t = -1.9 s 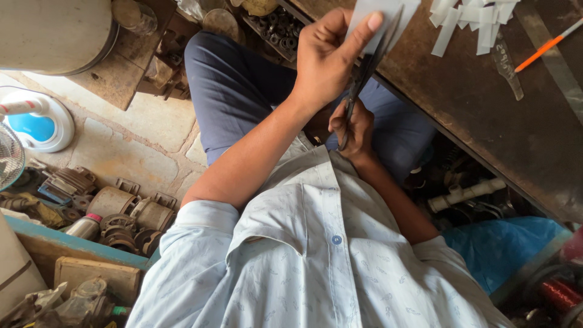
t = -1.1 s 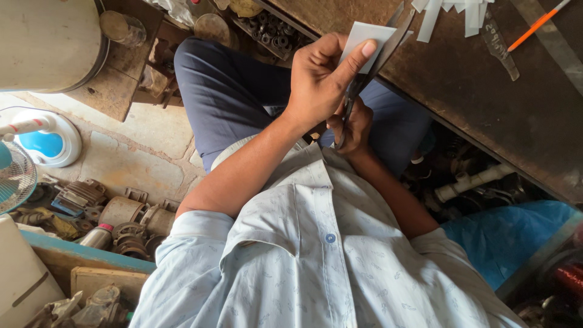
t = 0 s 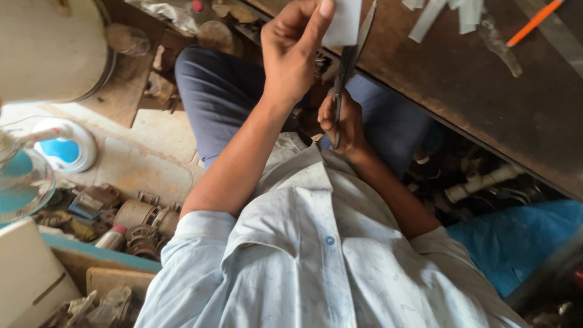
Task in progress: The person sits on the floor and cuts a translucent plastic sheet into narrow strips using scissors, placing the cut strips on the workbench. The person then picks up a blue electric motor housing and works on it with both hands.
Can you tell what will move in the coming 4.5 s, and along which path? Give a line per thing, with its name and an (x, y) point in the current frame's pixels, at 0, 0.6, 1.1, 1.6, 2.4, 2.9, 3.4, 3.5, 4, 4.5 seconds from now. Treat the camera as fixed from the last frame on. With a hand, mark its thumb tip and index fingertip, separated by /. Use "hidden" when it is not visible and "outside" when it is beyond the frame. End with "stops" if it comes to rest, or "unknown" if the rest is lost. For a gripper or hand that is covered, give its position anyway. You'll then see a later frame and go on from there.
large metal scissors: (346, 67) (338, 66) (347, 67) (348, 68) (353, 67) (353, 71) (358, 69) (357, 69) (378, 81) (373, 81)
translucent plastic sheet: (342, 22) (328, 13) (342, 23) (345, 26) (358, 14) (359, 19) (365, 15) (365, 15) (387, 48) (380, 44)
left hand: (325, 9)/(334, 13) outside/(312, 17) (327, 9)/(338, 13) (333, 14)/(341, 19) (339, 14)/(352, 5) (341, 18)/(352, 8) (346, 23)/(354, 14) (348, 21)/(355, 12) (373, 56)/(379, 47) (371, 50)/(376, 42)
right hand: (322, 125)/(327, 109) (319, 124)/(325, 111) (326, 124)/(332, 108) (325, 122)/(334, 107) (329, 127)/(336, 110) (326, 125)/(336, 111) (323, 120)/(336, 112) (322, 116)/(336, 112) (334, 122)/(346, 91) (329, 114)/(336, 106)

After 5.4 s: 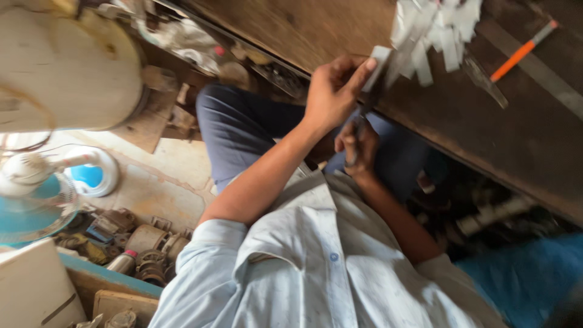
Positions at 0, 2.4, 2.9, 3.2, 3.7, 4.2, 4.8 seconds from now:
large metal scissors: (369, 102) (542, 147) stops
left hand: (374, 63)/(374, 63) (353, 290)/(348, 282) (293, 188)/(298, 161) (323, 197)/(331, 168) (325, 179)/(327, 159) (359, 164)/(363, 146) (419, 223)/(434, 199)
right hand: (347, 134)/(347, 136) (564, 140)/outside (393, 205)/(395, 199) (415, 189)/(425, 187) (409, 155)/(416, 154) unknown

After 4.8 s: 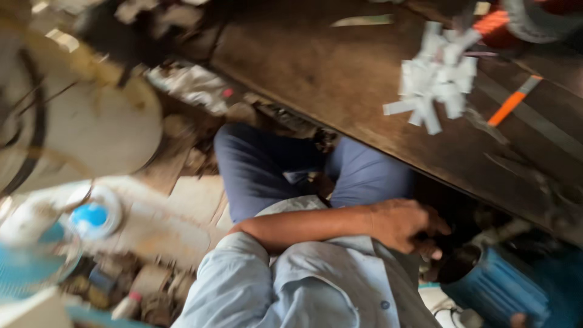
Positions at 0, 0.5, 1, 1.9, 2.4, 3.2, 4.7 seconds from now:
blue electric motor housing: (496, 287) (392, 123) (322, 69) (307, 87) stops
narrow translucent plastic strip: (399, 108) (399, 108) (399, 108) (380, 103) (364, 133) (346, 216) (338, 197)
left hand: (439, 258)/(449, 232) (389, 182)/(347, 92) (314, 63)/(288, 20) (320, 190)/(316, 178) (340, 179)/(336, 171) (334, 216)/(337, 215) (329, 199)/(331, 194)
right hand: (548, 290)/(541, 278) (443, 135)/(407, 107) (378, 68)/(337, 56) (348, 149)/(376, 109) (362, 134)/(360, 132) (344, 214)/(348, 214) (340, 204)/(342, 196)

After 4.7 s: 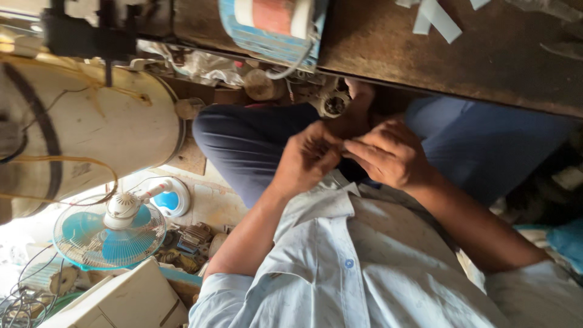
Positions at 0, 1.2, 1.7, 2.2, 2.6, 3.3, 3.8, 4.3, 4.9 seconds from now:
blue electric motor housing: (271, 26) (254, 28) (260, 33) outside outside (270, 21) (262, 19) (257, 17) (252, 21)
left hand: (339, 151)/(339, 145) (188, 36)/outside (196, 28)/outside (253, 7)/outside outside (216, 27)/(238, 20) (203, 28)/(225, 4) (210, 7)/outside outside

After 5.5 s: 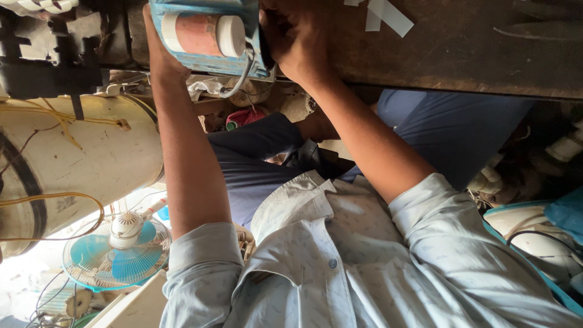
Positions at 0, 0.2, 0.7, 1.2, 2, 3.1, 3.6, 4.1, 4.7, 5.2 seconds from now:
blue electric motor housing: (208, 32) (214, 30) (220, 23) (216, 27) (216, 27) (217, 25) (220, 22) (226, 27) (221, 20) (216, 29)
narrow translucent plastic strip: (392, 16) (392, 16) (392, 16) (364, 51) (319, 152) hidden hidden hidden (278, 1) hidden
left hand: (192, 8)/outside outside (179, 2)/outside (300, 145)/(297, 141) (322, 169)/(318, 164) outside (205, 14)/outside outside outside outside
right hand: (261, 15)/(257, 12) (258, 5)/(263, 8) (306, 14)/outside (372, 54)/(377, 54) (334, 165)/(328, 158) (273, 9)/outside (275, 24)/(271, 12) (284, 25)/(281, 16) (287, 8)/outside (276, 9)/(276, 3)

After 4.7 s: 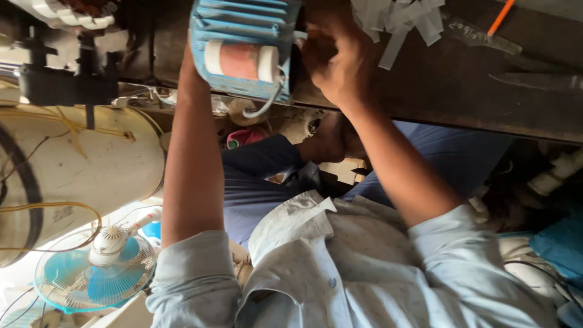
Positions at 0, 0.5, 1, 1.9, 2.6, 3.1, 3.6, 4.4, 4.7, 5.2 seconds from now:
blue electric motor housing: (244, 47) (237, 54) (258, 55) (340, 46) (331, 47) (324, 46) (369, 48) (260, 65) stops
narrow translucent plastic strip: (393, 47) (393, 47) (393, 47) hidden hidden hidden hidden (386, 57) (370, 83) (323, 196)
left hand: (234, 24)/outside (223, 23)/(222, 1) (240, 40)/(235, 16) (295, 53)/(278, 32) (291, 39)/(270, 12) (289, 38)/(259, 15) unknown
right hand: (304, 42)/(313, 21) (292, 41)/(292, 36) (298, 44)/(299, 30) (370, 30)/(379, 11) (377, 22)/outside (378, 21)/outside (376, 62)/(386, 38) (396, 63)/(390, 52) (381, 79)/(386, 75) (339, 176)/(340, 172)

